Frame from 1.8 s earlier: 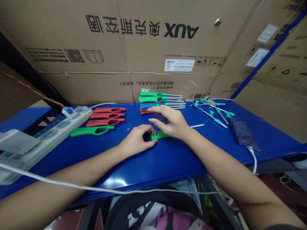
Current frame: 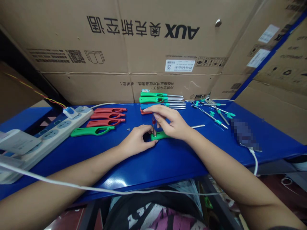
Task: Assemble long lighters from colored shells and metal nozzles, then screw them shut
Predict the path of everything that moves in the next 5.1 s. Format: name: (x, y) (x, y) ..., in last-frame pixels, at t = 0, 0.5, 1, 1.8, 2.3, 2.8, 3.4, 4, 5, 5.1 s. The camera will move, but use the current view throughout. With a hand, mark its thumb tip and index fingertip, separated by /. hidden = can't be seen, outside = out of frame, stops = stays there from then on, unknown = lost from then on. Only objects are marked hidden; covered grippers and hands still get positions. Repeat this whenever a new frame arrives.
green long lighter: (164, 135) (164, 135) (165, 135) (165, 135) (165, 135) (165, 135) (165, 135) (157, 135) (160, 135) (161, 134)
right hand: (155, 117)/(144, 114) (153, 118)/(144, 113) (153, 118)/(150, 115) (152, 120)/(149, 117) (152, 122)/(150, 117) (151, 122)/(149, 117) (152, 122)/(149, 119) (146, 123)/(141, 124) (151, 117)/(139, 115) (153, 120)/(142, 119)

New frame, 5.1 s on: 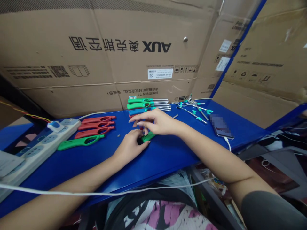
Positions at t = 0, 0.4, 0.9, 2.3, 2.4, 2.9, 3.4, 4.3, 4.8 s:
green long lighter: (150, 135) (146, 139) (146, 139) (142, 106) stops
small red screwdriver: hidden hidden (143, 132) (184, 105) (183, 104) (184, 105) (183, 106) (180, 111) (177, 110)
left hand: (148, 141)/(146, 138) (148, 141)/(149, 137) (148, 141)/(148, 138) (135, 110)/(135, 106) (135, 110)/(135, 106) (136, 110)/(137, 107) (136, 110)/(136, 106) (139, 113)/(139, 109) (138, 111)/(138, 108)
right hand: (139, 123)/(129, 124) (133, 126)/(133, 125) (136, 125)/(134, 126) (183, 105)/(181, 105) (183, 105)/(181, 105) (182, 106)/(180, 106) (181, 107)/(179, 108) (179, 114)/(176, 113) (174, 112)/(174, 111)

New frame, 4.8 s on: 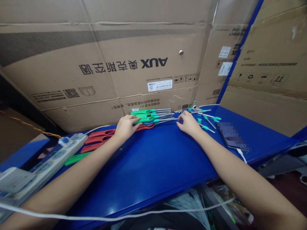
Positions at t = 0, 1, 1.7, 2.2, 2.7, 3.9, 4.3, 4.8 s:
right hand: (178, 122)/(177, 121) (168, 125)/(166, 118) stops

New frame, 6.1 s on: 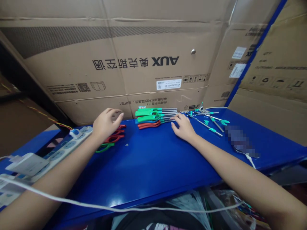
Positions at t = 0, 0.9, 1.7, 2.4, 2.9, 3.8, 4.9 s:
red lighter shell half: (120, 127) (114, 128) (160, 156) (154, 146) (152, 141) stops
left hand: (122, 115)/(121, 114) (121, 128)/(116, 130) (168, 162)/(165, 161) (148, 152)/(149, 144) (147, 147)/(146, 136) (147, 143)/(145, 137) (151, 151)/(151, 146)
right hand: (172, 123)/(169, 121) (176, 121)/(172, 119) (175, 122)/(170, 121) (165, 136)/(165, 134) (162, 144)/(163, 142) (162, 142)/(165, 142) (198, 123)/(204, 117)

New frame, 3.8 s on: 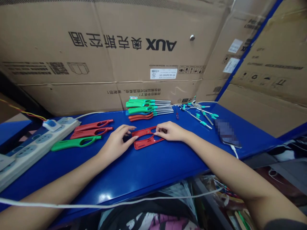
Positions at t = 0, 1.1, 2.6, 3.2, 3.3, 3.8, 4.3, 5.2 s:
metal nozzle with wires: hidden hidden (160, 122) (159, 130) (157, 132) (159, 134) (159, 132) (160, 135)
left hand: (138, 136)/(137, 130) (143, 145)/(143, 139) (139, 139)/(135, 122) (141, 138)/(142, 129) (140, 132)/(140, 126) (143, 130)/(146, 129) (141, 132)/(146, 129) (141, 136)/(144, 135)
right hand: (155, 135)/(157, 135) (190, 116)/(195, 111) (163, 123)/(161, 122) (159, 133)/(161, 131) (159, 135)/(160, 134) (159, 135)/(160, 136) (160, 133)/(157, 132) (161, 137)/(156, 132)

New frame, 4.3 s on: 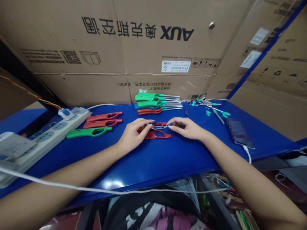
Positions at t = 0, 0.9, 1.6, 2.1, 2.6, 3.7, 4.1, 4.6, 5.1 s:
metal nozzle with wires: (168, 127) (169, 130) (169, 134) (169, 136) (169, 135) (161, 136) stops
left hand: (151, 125)/(155, 122) (151, 129)/(153, 128) (150, 132)/(153, 130) (150, 132)/(152, 133) (150, 134)/(152, 135) (150, 134)/(152, 135) (151, 132)/(151, 134) (150, 133)/(151, 135) (150, 138)/(149, 137)
right hand: (169, 128)/(166, 127) (171, 131)/(165, 126) (171, 134)/(170, 135) (171, 137)/(172, 137) (171, 136)/(173, 137) (162, 138)/(163, 135) (163, 138)/(164, 134) stops

